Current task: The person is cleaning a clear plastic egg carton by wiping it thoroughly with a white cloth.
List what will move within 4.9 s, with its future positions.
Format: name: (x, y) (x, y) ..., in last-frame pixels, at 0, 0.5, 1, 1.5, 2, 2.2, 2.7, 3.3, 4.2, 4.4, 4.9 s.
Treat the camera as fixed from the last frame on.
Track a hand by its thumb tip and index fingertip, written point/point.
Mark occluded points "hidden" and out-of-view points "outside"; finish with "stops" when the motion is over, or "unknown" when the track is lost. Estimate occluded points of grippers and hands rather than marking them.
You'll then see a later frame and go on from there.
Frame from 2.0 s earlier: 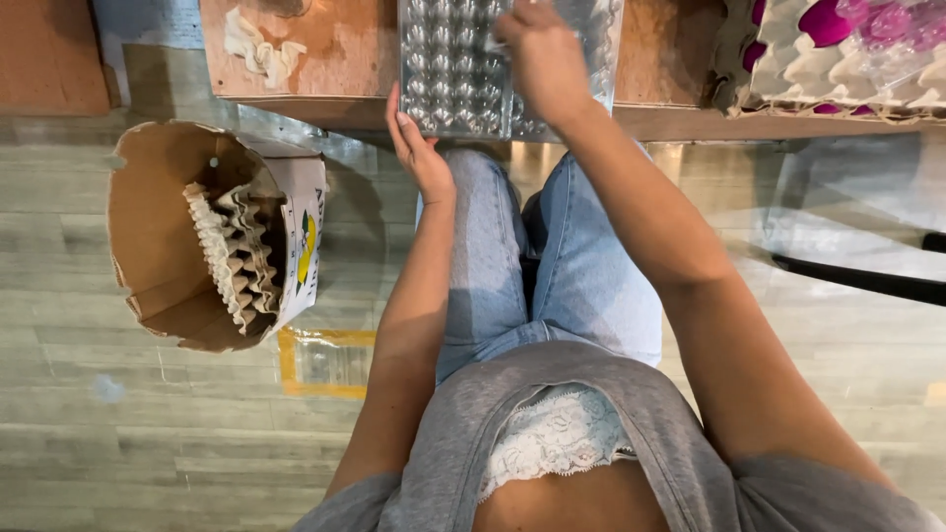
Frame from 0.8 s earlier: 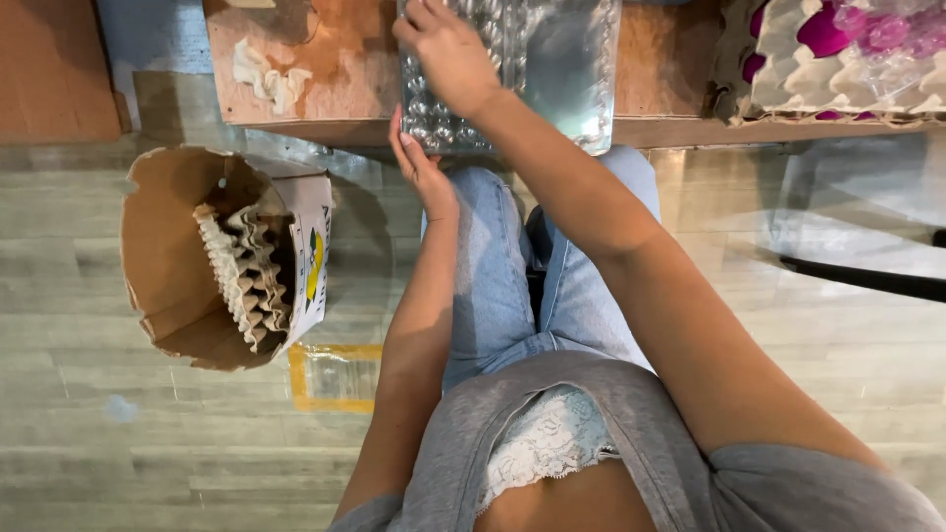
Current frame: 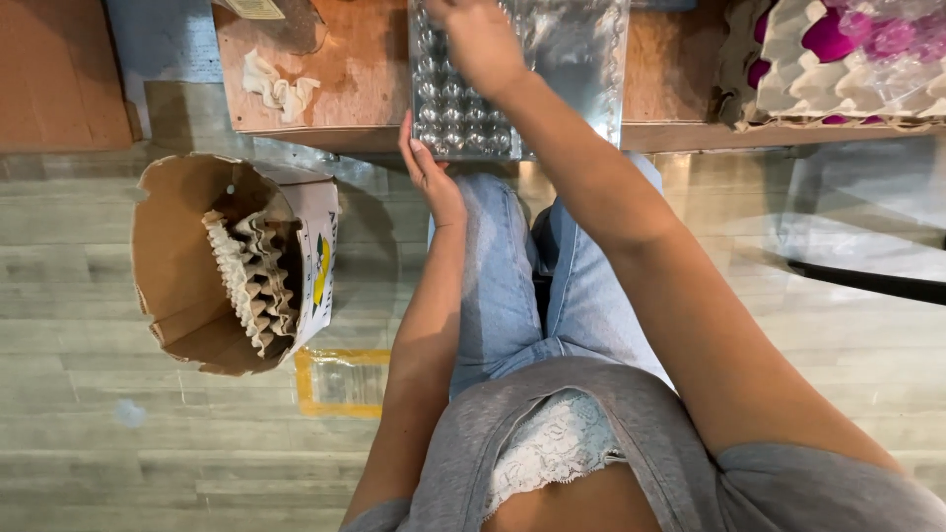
white wiping cloth: (427, 15) (430, 61) (432, 109) (413, 6) (445, 83) (450, 130) outside (475, 113) (493, 45) (489, 98) outside
right hand: (477, 39)/(425, 2) (457, 33)/(439, 31) (430, 156)/(425, 156) (443, 31)/(425, 34) (432, 119)/(428, 120) (439, 164)/(448, 166) (458, 20)/(450, 22) (468, 141)/(464, 145) (505, 75)/(471, 65) (513, 127)/(491, 126) (546, 42)/(507, 6)

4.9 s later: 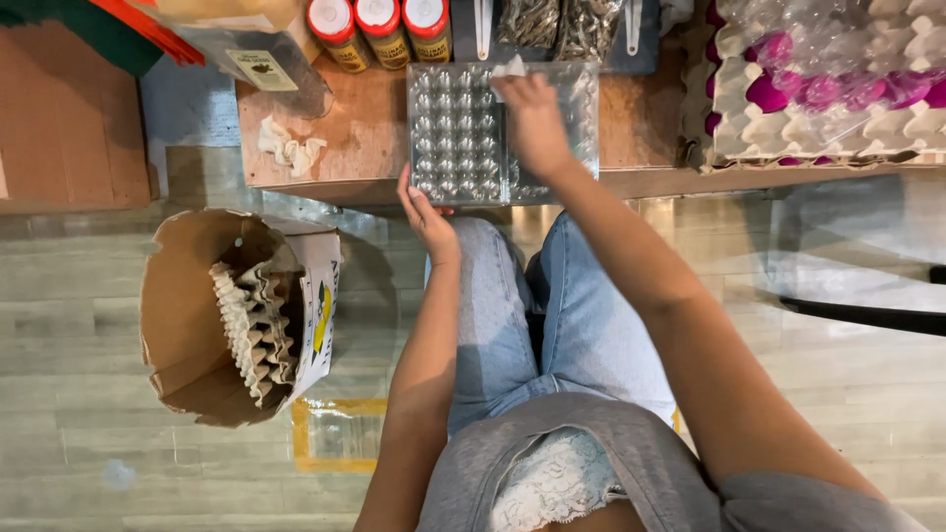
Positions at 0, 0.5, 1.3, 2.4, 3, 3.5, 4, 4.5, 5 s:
clear plastic egg carton: (504, 133) (501, 134) (510, 144) (511, 142) (509, 142) (508, 137) (518, 145) (518, 143) (501, 169)
white wiping cloth: (508, 72) (566, 110) (616, 169) (617, 188) (616, 185) (620, 183) (628, 179) (623, 178) (651, 174)
left hand: (409, 190)/(408, 167) (408, 191)/(406, 168) (517, 198)/(503, 167) (562, 211)/(564, 160) (558, 205)/(562, 161) (553, 195)/(574, 156) (547, 156)/(580, 159) (500, 137)/(546, 131) (441, 211)/(359, 212)
right hand: (534, 105)/(498, 78) (579, 137)/(555, 120) (620, 175)/(626, 164) (622, 192)/(627, 183) (622, 190)/(627, 183) (629, 190)/(630, 183) (641, 189)/(643, 172) (637, 184)/(638, 174) (656, 184)/(669, 173)

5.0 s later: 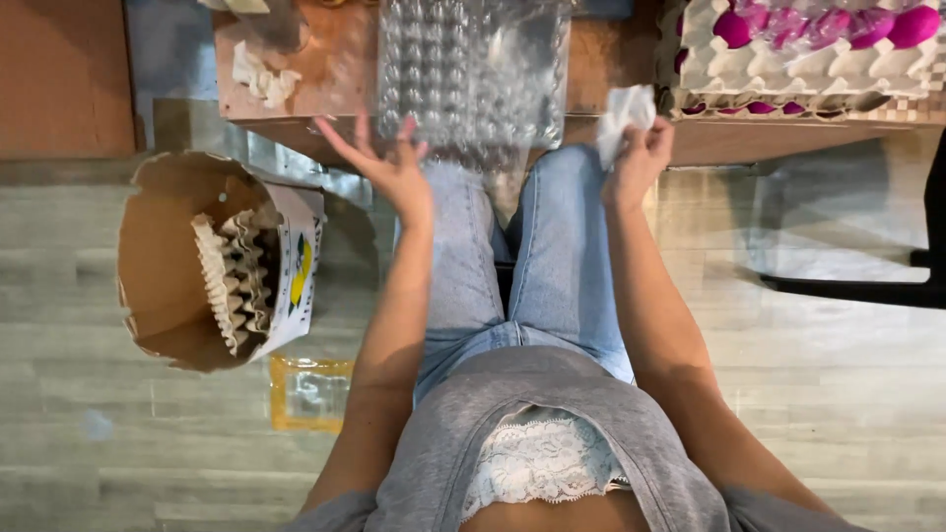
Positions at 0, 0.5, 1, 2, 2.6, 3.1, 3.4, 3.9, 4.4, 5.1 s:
clear plastic egg carton: (466, 89) (453, 110) (451, 134) (458, 136) (462, 138) stops
white wiping cloth: (625, 117) (427, 98) (452, 76) (391, 158) (380, 118) (430, 78) (386, 133) (479, 71) (437, 155) (433, 159)
left hand: (404, 132)/(317, 121) (414, 166)/(396, 141) (411, 166)/(380, 146) (405, 171)/(396, 145) (405, 164)/(387, 144) (408, 164)/(397, 138) (426, 162)/(406, 146) (412, 165)/(401, 145) stops
right hand: (629, 127)/(642, 116) (463, 100)/(438, 99) (477, 110)/(452, 89) (402, 187)/(393, 184) (395, 134)/(377, 127) (445, 74)/(426, 71) (412, 139)/(388, 138) (476, 97)/(467, 97) (437, 181)/(429, 182) (435, 187)/(427, 188)

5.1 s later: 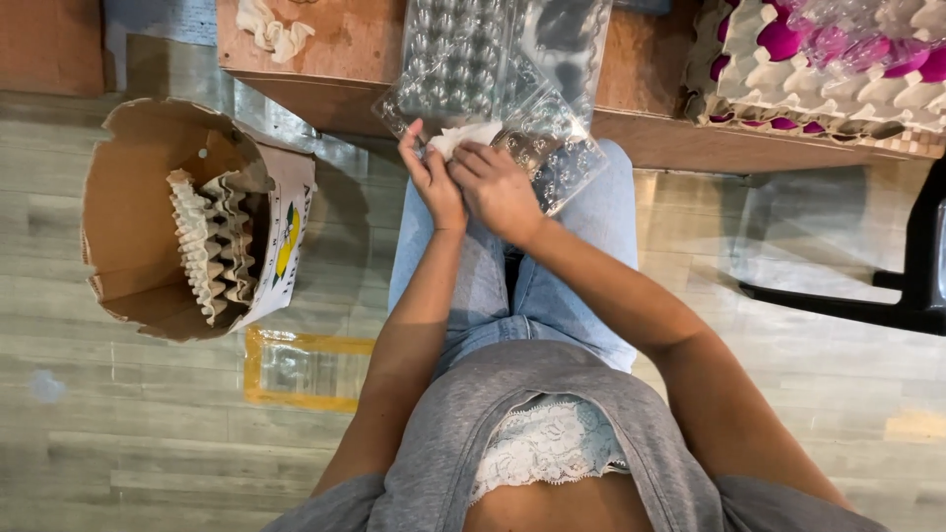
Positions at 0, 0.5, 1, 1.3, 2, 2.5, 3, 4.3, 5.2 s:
clear plastic egg carton: (492, 126) (496, 117) (488, 82) (487, 84) (479, 82) (482, 75) (463, 88) (425, 85) (438, 84)
white wiping cloth: (464, 139) (466, 135) (475, 85) (482, 127) (471, 122) (514, 48) (472, 130) (467, 140) (488, 142)
left hand: (432, 146)/(420, 122) (428, 148)/(420, 124) (443, 133)/(445, 108) (436, 133)/(442, 113) (449, 134)/(444, 104) (486, 144)/(465, 109) (452, 139)/(462, 128) (414, 138)/(415, 105) (431, 130)/(434, 103)
right hand: (463, 169)/(454, 170) (485, 159)/(464, 155) (497, 106)/(470, 113) (487, 150)/(482, 149) (494, 135)/(471, 138) (534, 89)/(516, 74) (498, 120)/(472, 110) (474, 166)/(469, 165) (494, 160)/(482, 151)

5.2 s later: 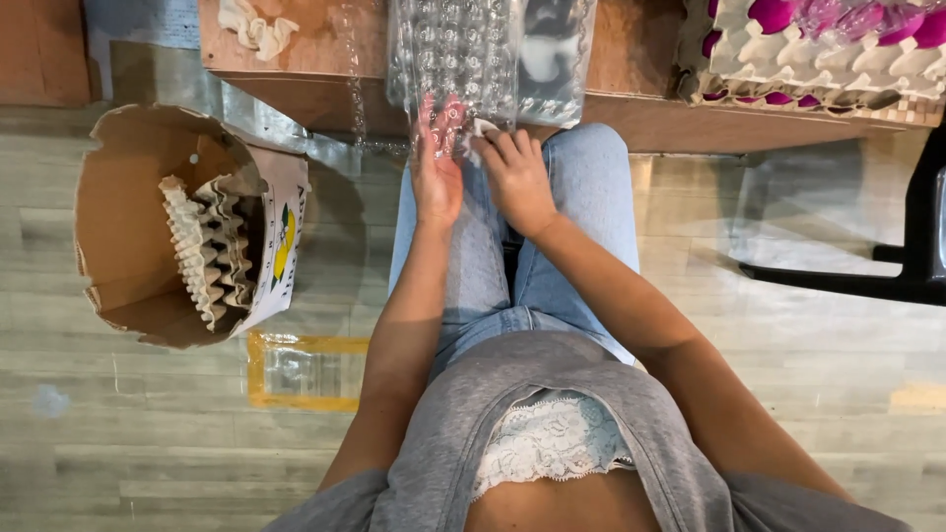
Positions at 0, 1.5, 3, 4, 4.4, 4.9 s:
clear plastic egg carton: (429, 77) (423, 76) (410, 71) (431, 69) (431, 75) (436, 78)
white wiping cloth: (482, 133) (517, 106) (476, 115) (449, 127) (428, 114) (450, 99)
left hand: (424, 124)/(425, 96) (424, 125)/(427, 96) (421, 125)/(420, 99) (435, 129)/(430, 109) (428, 131)/(440, 110) (440, 134)/(430, 102)
right hand: (488, 152)/(476, 142) (520, 112)/(514, 99) (488, 107)/(473, 112) (462, 94)/(452, 100) (443, 132)/(434, 116) (452, 138)/(457, 137)

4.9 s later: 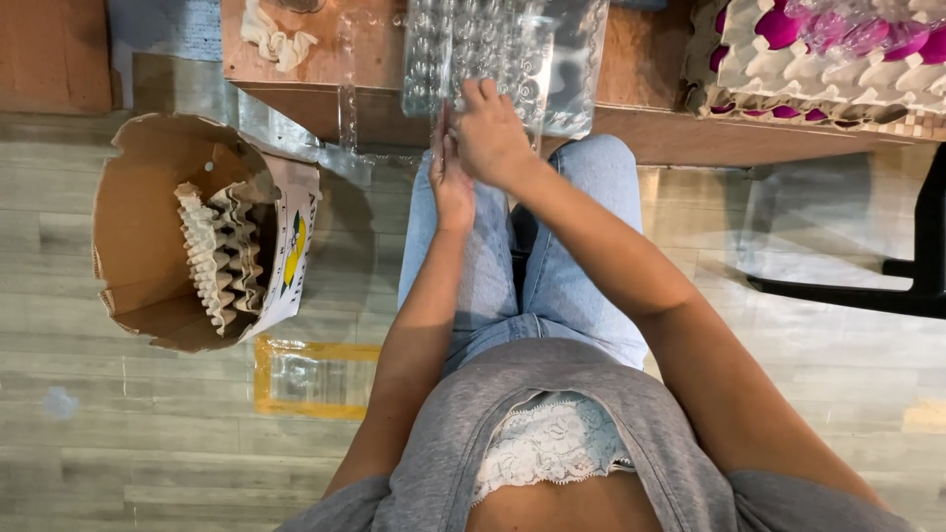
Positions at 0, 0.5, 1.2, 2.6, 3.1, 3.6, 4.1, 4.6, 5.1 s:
clear plastic egg carton: (446, 86) (451, 81) (486, 127) (537, 219) (528, 208) (521, 209) (508, 212) stops
white wiping cloth: (460, 106) (463, 99) (494, 163) (575, 232) (580, 217) (572, 223) (589, 219) stops
left hand: (449, 140)/(439, 109) (463, 139)/(443, 108) (485, 179)/(481, 155) (545, 260)/(547, 241) (537, 257)/(546, 235) (537, 255)/(535, 232) (521, 253)/(526, 233) (522, 253)/(525, 230) (522, 254)/(523, 218)
right hand: (461, 144)/(465, 143) (449, 109)/(460, 98) (503, 164)/(515, 149) (590, 248)/(590, 233) (571, 244)/(571, 231) (574, 243)/(565, 232) (594, 243)/(589, 223) (595, 233)/(589, 223) (585, 240)/(586, 230)

